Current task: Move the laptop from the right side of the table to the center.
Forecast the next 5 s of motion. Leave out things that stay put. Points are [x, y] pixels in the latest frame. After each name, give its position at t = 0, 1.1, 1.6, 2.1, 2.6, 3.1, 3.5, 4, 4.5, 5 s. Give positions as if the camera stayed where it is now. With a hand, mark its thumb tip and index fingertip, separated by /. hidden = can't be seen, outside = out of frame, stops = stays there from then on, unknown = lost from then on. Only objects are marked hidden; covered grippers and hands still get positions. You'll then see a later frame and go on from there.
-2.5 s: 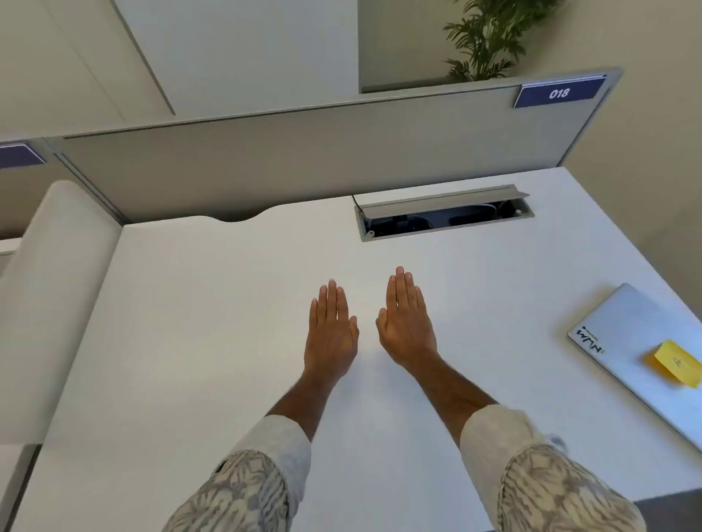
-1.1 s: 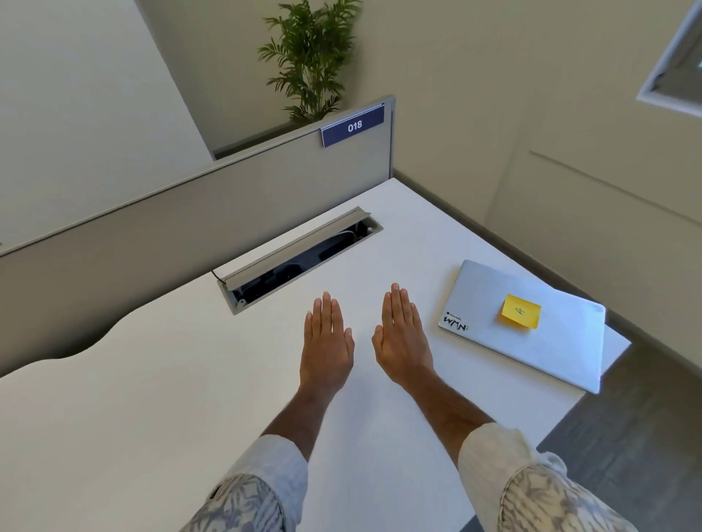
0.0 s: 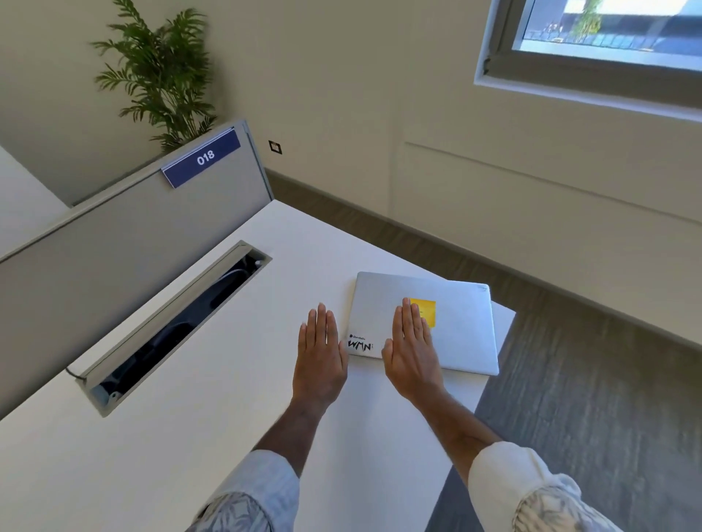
silver laptop with yellow sticky note: [422, 321] [422, 321] [422, 321] [420, 321] [420, 321] [412, 326] [395, 328] [355, 334] [292, 356] [204, 411]
left hand: [342, 342]/[328, 315] [379, 315]/[368, 295] [377, 309]/[362, 297] [382, 308]/[360, 294] [385, 300]/[359, 288] [375, 300]/[351, 304] [356, 302]/[330, 309] [309, 312]/[282, 319] [236, 340]/[209, 348] [127, 407]/[101, 421]
right hand: [392, 340]/[403, 310] [477, 327]/[493, 307] [466, 323]/[494, 311] [464, 325]/[492, 315] [465, 322]/[491, 313] [453, 323]/[483, 314] [438, 321]/[465, 313] [397, 322]/[426, 308] [336, 340]/[366, 319] [247, 387]/[282, 356]

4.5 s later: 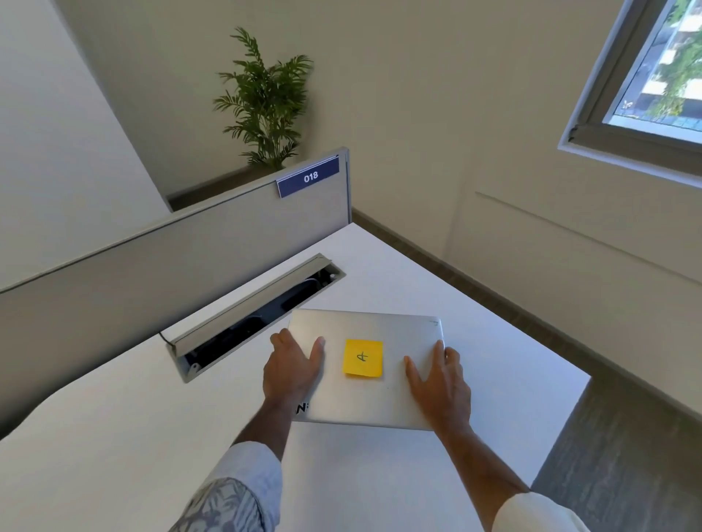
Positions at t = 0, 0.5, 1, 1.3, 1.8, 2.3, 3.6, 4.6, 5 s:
silver laptop with yellow sticky note: [365, 366] [277, 400] [217, 445] [201, 466] [195, 471] [194, 473] [194, 475] [194, 479] [168, 494]
left hand: [320, 339]/[292, 342] [223, 377]/[196, 384] [160, 426]/[133, 438] [146, 448]/[118, 461] [142, 456]/[115, 468] [146, 460]/[115, 473] [141, 458]/[113, 478] [142, 467]/[114, 486] [108, 499]/[76, 528]
right hand: [411, 360]/[441, 346] [325, 385]/[357, 364] [266, 425]/[300, 398] [249, 447]/[284, 418] [241, 456]/[276, 427] [239, 460]/[274, 433] [238, 460]/[273, 433] [239, 462]/[274, 432] [217, 461]/[248, 428]

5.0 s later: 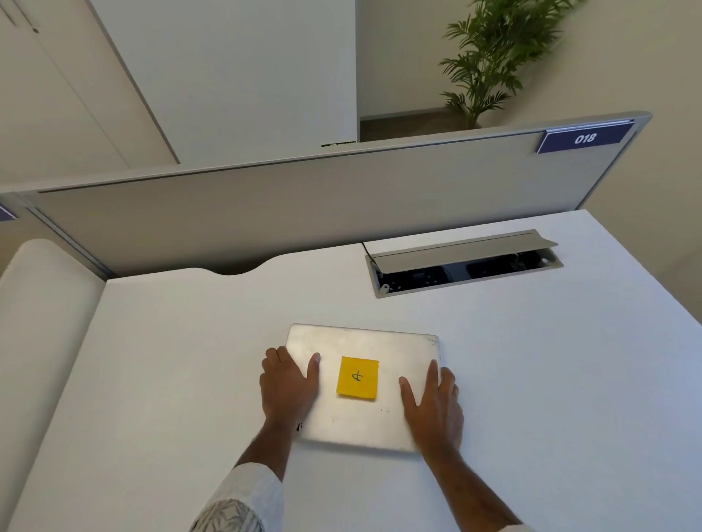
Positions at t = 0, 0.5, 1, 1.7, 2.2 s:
silver laptop with yellow sticky note: [362, 385] [341, 390] stops
left hand: [316, 360]/[290, 367] [292, 377]/[266, 390] [293, 380]/[267, 392] [289, 382]/[267, 368] [330, 385]/[314, 361]
right hand: [404, 383]/[433, 369] [383, 373]/[407, 350] [383, 376]/[407, 356] [380, 372]/[389, 344] [347, 380]/[353, 348]

